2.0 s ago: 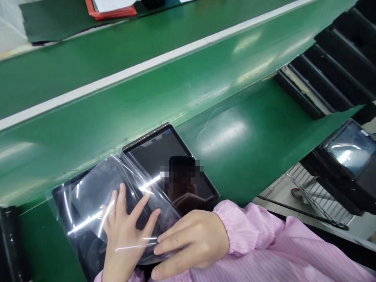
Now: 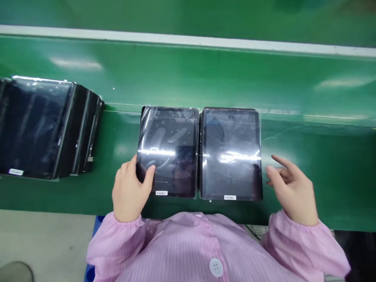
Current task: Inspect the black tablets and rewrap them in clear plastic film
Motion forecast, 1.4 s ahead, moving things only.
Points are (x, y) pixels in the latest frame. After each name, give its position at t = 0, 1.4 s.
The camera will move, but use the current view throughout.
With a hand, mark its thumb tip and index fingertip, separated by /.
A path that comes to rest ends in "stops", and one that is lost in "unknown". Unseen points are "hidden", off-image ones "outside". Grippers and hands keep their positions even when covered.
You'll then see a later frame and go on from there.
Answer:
black tablet: (169, 151) (186, 134)
black tablet: (231, 154) (233, 131)
clear plastic film: (231, 156) (227, 131)
left hand: (152, 165)/(135, 153) (179, 180)/(176, 133)
right hand: (264, 167)/(265, 159) (291, 139)/(266, 124)

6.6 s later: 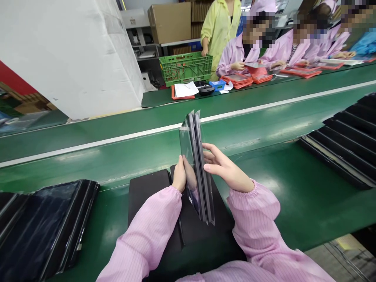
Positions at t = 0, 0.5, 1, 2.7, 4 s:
black tablet: (200, 168) (203, 164) (203, 162) (204, 162) (210, 164)
right hand: (201, 166)/(196, 146) (203, 160)/(198, 144) (205, 158)/(199, 144) (205, 159)/(196, 142) (212, 164)/(203, 144)

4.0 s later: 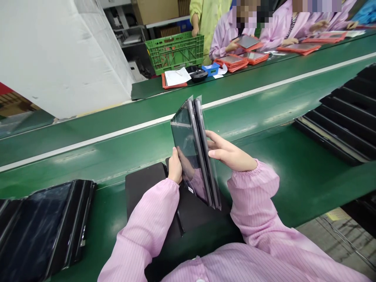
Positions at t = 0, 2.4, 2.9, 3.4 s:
black tablet: (204, 154) (204, 196) (207, 195) (213, 200)
black tablet: (190, 153) (195, 196) (199, 196) (204, 200)
left hand: (175, 147)/(185, 150) (189, 142)/(191, 120) unknown
right hand: (205, 153)/(195, 133) (193, 158)/(192, 117) (203, 158)/(197, 121) (203, 164)/(203, 124)

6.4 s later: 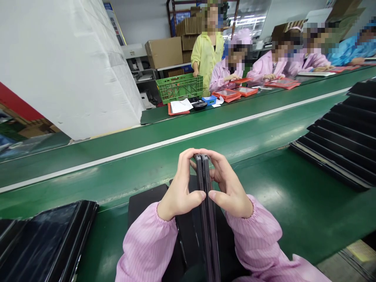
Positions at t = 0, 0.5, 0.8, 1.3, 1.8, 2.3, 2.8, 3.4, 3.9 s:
black tablet: (211, 216) (213, 216) (213, 216) (213, 218) (212, 218) (212, 217) (214, 219) (214, 223) (217, 225)
black tablet: (204, 216) (204, 216) (204, 216) (203, 218) (202, 218) (204, 217) (206, 219) (205, 222) (207, 225)
right hand: (204, 191)/(202, 152) (208, 183)/(203, 152) (205, 183)/(203, 151) (207, 180)/(203, 154) (205, 180)/(202, 152) (205, 192)/(203, 152) (207, 187)/(203, 156) (210, 187)/(205, 163) (210, 190)/(207, 168)

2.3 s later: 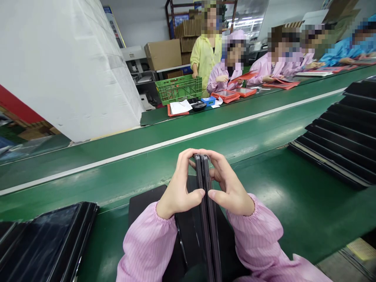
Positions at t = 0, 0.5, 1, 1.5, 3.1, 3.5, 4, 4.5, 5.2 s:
black tablet: (211, 216) (213, 218) (214, 221) (216, 224) (213, 199) (211, 186) (215, 185) (216, 183) (217, 180)
black tablet: (204, 216) (205, 218) (204, 221) (206, 224) (201, 202) (200, 188) (202, 186) (201, 183) (201, 179)
clear plastic film: hidden hidden hidden hidden (199, 203) (198, 189) (200, 186) (199, 183) (199, 180)
right hand: (204, 192)/(202, 153) (207, 186)/(202, 156) (209, 186)/(204, 163) (209, 190)/(205, 168) (212, 246)/(223, 168) (222, 232)/(214, 164) (230, 226)/(215, 165) unknown

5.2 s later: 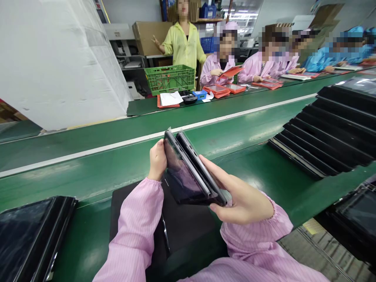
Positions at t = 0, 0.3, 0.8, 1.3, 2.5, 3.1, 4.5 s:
black tablet: (200, 171) (199, 172) (200, 176) (199, 194) (216, 214) (212, 226) (213, 214)
black tablet: (184, 170) (185, 171) (185, 175) (184, 191) (197, 208) (193, 218) (194, 208)
clear plastic film: (183, 171) (183, 172) (184, 176) (182, 192) (195, 208) (190, 218) (192, 208)
left hand: (161, 140)/(166, 152) (162, 141)/(166, 152) (160, 142)/(166, 152) (160, 146)/(170, 153) (172, 158)/(177, 162) (171, 161)/(177, 164) (172, 157)/(181, 161)
right hand: (212, 204)/(196, 156) (211, 206)/(196, 157) (212, 212)/(197, 161) (219, 248)/(199, 175) (215, 221)/(200, 171) (211, 234)/(198, 178) (215, 222)/(198, 167)

